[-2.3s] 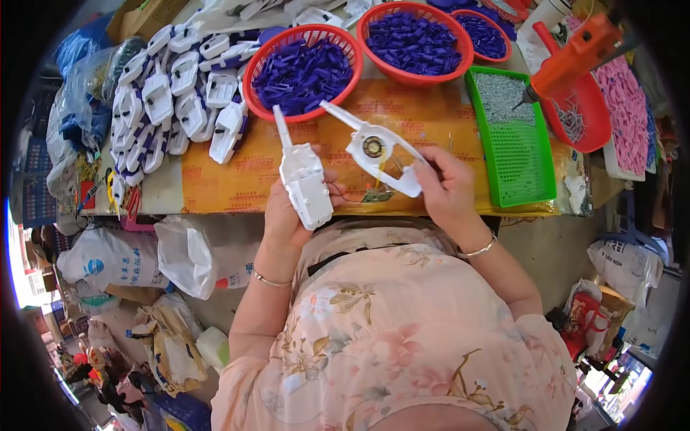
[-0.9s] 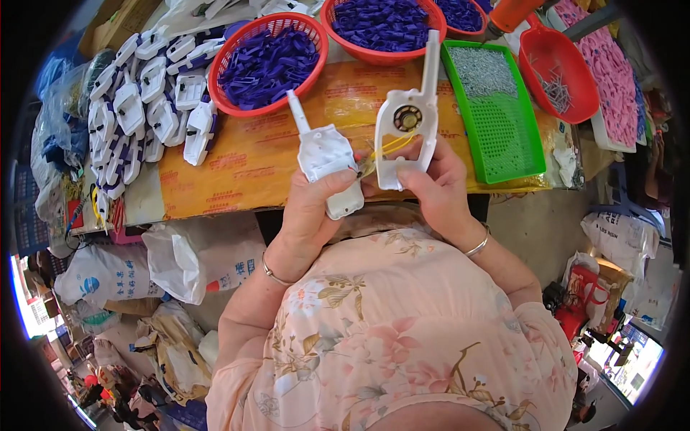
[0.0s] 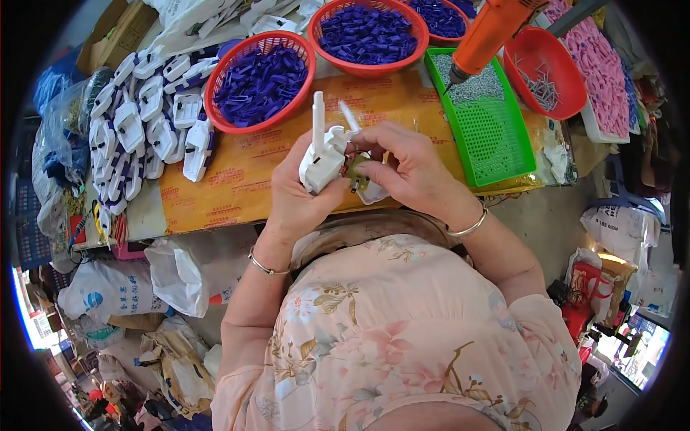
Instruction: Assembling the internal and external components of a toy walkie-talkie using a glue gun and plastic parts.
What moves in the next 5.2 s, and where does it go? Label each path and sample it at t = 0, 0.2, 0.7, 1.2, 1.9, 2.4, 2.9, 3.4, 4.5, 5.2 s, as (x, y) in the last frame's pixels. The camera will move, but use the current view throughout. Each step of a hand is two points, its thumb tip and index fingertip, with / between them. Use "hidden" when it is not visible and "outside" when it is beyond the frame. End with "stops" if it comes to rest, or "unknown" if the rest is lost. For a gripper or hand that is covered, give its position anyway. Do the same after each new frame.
white plastic back shell with antenna: (325, 159) (316, 155) (333, 161) (344, 167) (372, 177) (369, 174) (362, 180) (368, 189) stops
white front shell with speaker: (368, 172) (364, 179) (374, 181) (384, 182) hidden hidden (392, 197) (395, 208) (391, 213) (391, 214)
small green circuit board with wires: (357, 175) (354, 187) (359, 196) (377, 157) (365, 158) (369, 155) (378, 165) (374, 168) (365, 174) (364, 174)
left hand: (346, 181)/(337, 130) (342, 182)/(334, 135) (331, 164)/(345, 147) (355, 169)/(361, 150) (395, 196)/(377, 155) (389, 190)/(368, 157) (374, 186)/(373, 157) (369, 183)/(378, 156) (358, 186)/(376, 162) (357, 187)/(372, 160)
right hand: (366, 166)/(356, 138) (361, 172)/(354, 153) (368, 182)/(366, 176) (385, 139)/(379, 137) (385, 147)/(385, 143) (391, 147)/(388, 146) (395, 154)/(399, 150) (390, 162)/(396, 159) (386, 174)/(395, 172) (383, 179)/(394, 174)

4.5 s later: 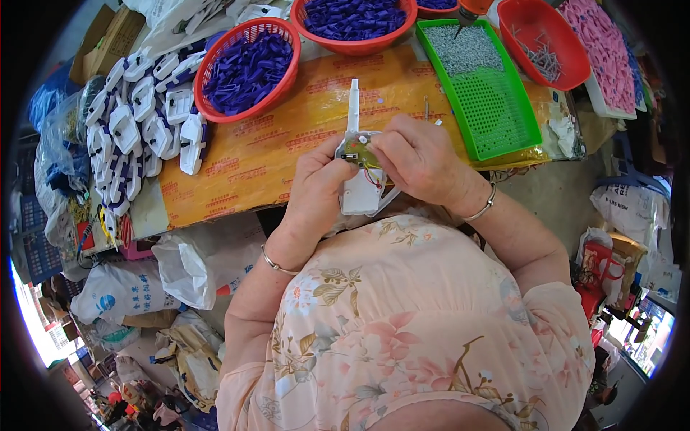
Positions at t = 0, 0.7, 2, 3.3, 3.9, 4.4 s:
white front shell with speaker: (389, 192) (389, 193) hidden (388, 167) (393, 164) (395, 163)
small green circuit board with wires: (359, 153) (358, 153) (352, 151) (346, 142) (353, 140) (355, 139)
orange electric screwdriver: (473, 6) (473, 6) (473, 6) (473, 6) (473, 6) outside
left hand: (353, 166)/(371, 140) (351, 167)/(366, 138) (344, 168)/(361, 135) (337, 161)/(358, 128) (345, 159)/(364, 128) (345, 159)/(365, 130)
right hand: (382, 152)/(390, 149) (378, 157)/(389, 151) (367, 147)/(373, 139) (375, 134)/(367, 117) (423, 90)/(440, 65) outside

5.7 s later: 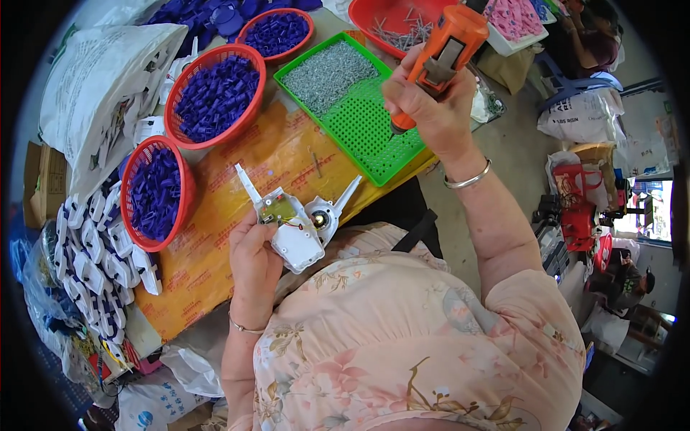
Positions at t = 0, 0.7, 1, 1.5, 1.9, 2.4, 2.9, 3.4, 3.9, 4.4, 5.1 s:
white plastic back shell with antenna: (290, 228) (290, 229) (290, 230) (294, 225) (296, 227) (295, 228) (292, 224) (291, 226) (282, 235) (281, 247) (283, 258)
white front shell with speaker: (320, 221) (319, 221) (320, 221) (326, 217) (327, 223) (327, 227) (324, 217) (325, 227) (313, 241) hidden hidden
small green circuit board with wires: (277, 211) (277, 211) (277, 211) (281, 208) (283, 207) (280, 208) (282, 203) (280, 208) (274, 217) (273, 232) (275, 243)
orange electric screwdriver: (442, 59) (442, 66) (446, 61) (405, 92) (367, 107) (359, 107) (355, 80) (296, 36) stops
left hand: (272, 230)/(282, 197) (272, 230)/(280, 197) (269, 230)/(278, 197) (279, 221)/(286, 188) (278, 219)/(288, 188) (277, 219)/(285, 189) (276, 219)/(284, 184) (280, 219)/(287, 190) (263, 212)/(250, 188) (254, 224)/(233, 192) (258, 235)/(227, 203)
right hand: (388, 89)/(399, 79) (391, 93)/(401, 77) (393, 93)/(401, 75) (271, 224)/(300, 135) (257, 231)/(272, 144) (256, 214)/(270, 167) (254, 205)/(251, 136) (290, 197)/(280, 177) (285, 211)/(274, 198) (282, 226)/(267, 212) (284, 235)/(271, 222)

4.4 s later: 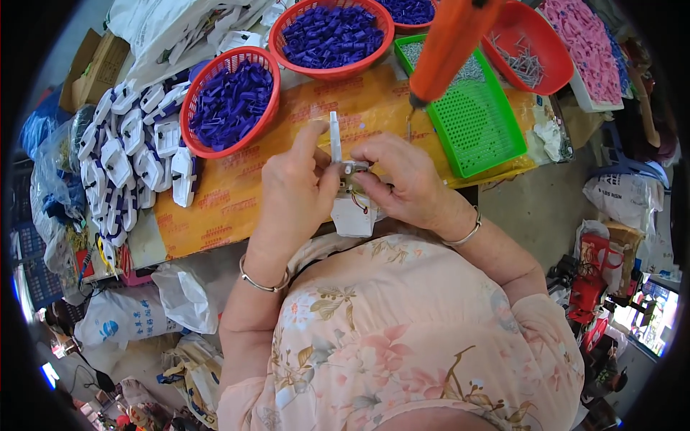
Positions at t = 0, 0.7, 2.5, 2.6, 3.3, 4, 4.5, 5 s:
white plastic back shell with antenna: (354, 198) (349, 210) stops
small green circuit board with wires: (351, 181) (348, 193) (339, 197) (338, 197) (339, 197) (338, 195) (342, 196) (344, 196)
left hand: (333, 166)/(326, 127) (331, 180)/(316, 135) (332, 196)/(329, 169) (331, 196)/(328, 169) (330, 196)/(328, 170) (336, 207)/(331, 165) (329, 203)/(338, 169) (325, 190)/(338, 174)
right hand: (361, 179)/(358, 158) (357, 188)/(354, 170) (351, 193)/(350, 183) (351, 193)/(350, 183) (351, 191)/(349, 182) (361, 163)/(347, 160) (363, 149)/(357, 142) (356, 174)/(349, 165)

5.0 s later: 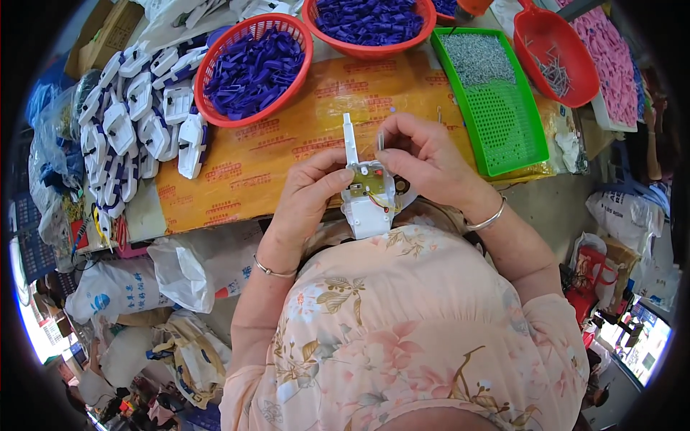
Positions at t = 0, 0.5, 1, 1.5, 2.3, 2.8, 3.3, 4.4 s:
white plastic back shell with antenna: (368, 196) (367, 197) (365, 198) (367, 199) (371, 199) (372, 193) (375, 196) (382, 195)
small silver metal tool: (381, 141) (372, 131) (368, 136) (363, 137) (368, 136) (385, 126) (382, 159) (389, 160)
left hand: (347, 172)/(362, 157) (350, 163)/(356, 152) (352, 171)/(357, 151) (353, 179)/(358, 147) (352, 173)/(355, 149) (362, 177)/(364, 149) (368, 178)/(367, 147) (379, 183)/(378, 153)
right hand: (383, 159)/(376, 149) (370, 152)/(365, 144) (365, 160)/(363, 148) (361, 157)/(360, 151) (365, 156)/(367, 151) (384, 139)/(382, 133) (382, 169)/(381, 153) (386, 170)/(391, 159)

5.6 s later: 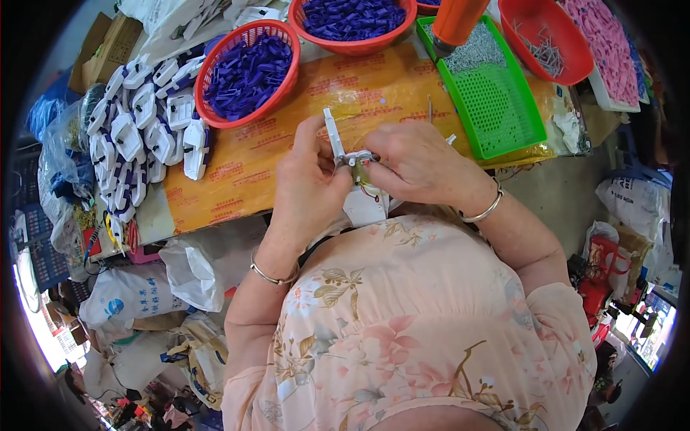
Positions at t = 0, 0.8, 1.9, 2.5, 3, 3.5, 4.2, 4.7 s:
left hand: (345, 164)/(334, 122) (330, 166)/(326, 111) (335, 165)/(327, 128) (334, 164)/(322, 133) (340, 162)/(327, 133) (336, 160)/(323, 135) (333, 157)/(332, 142) (331, 155)/(333, 139)

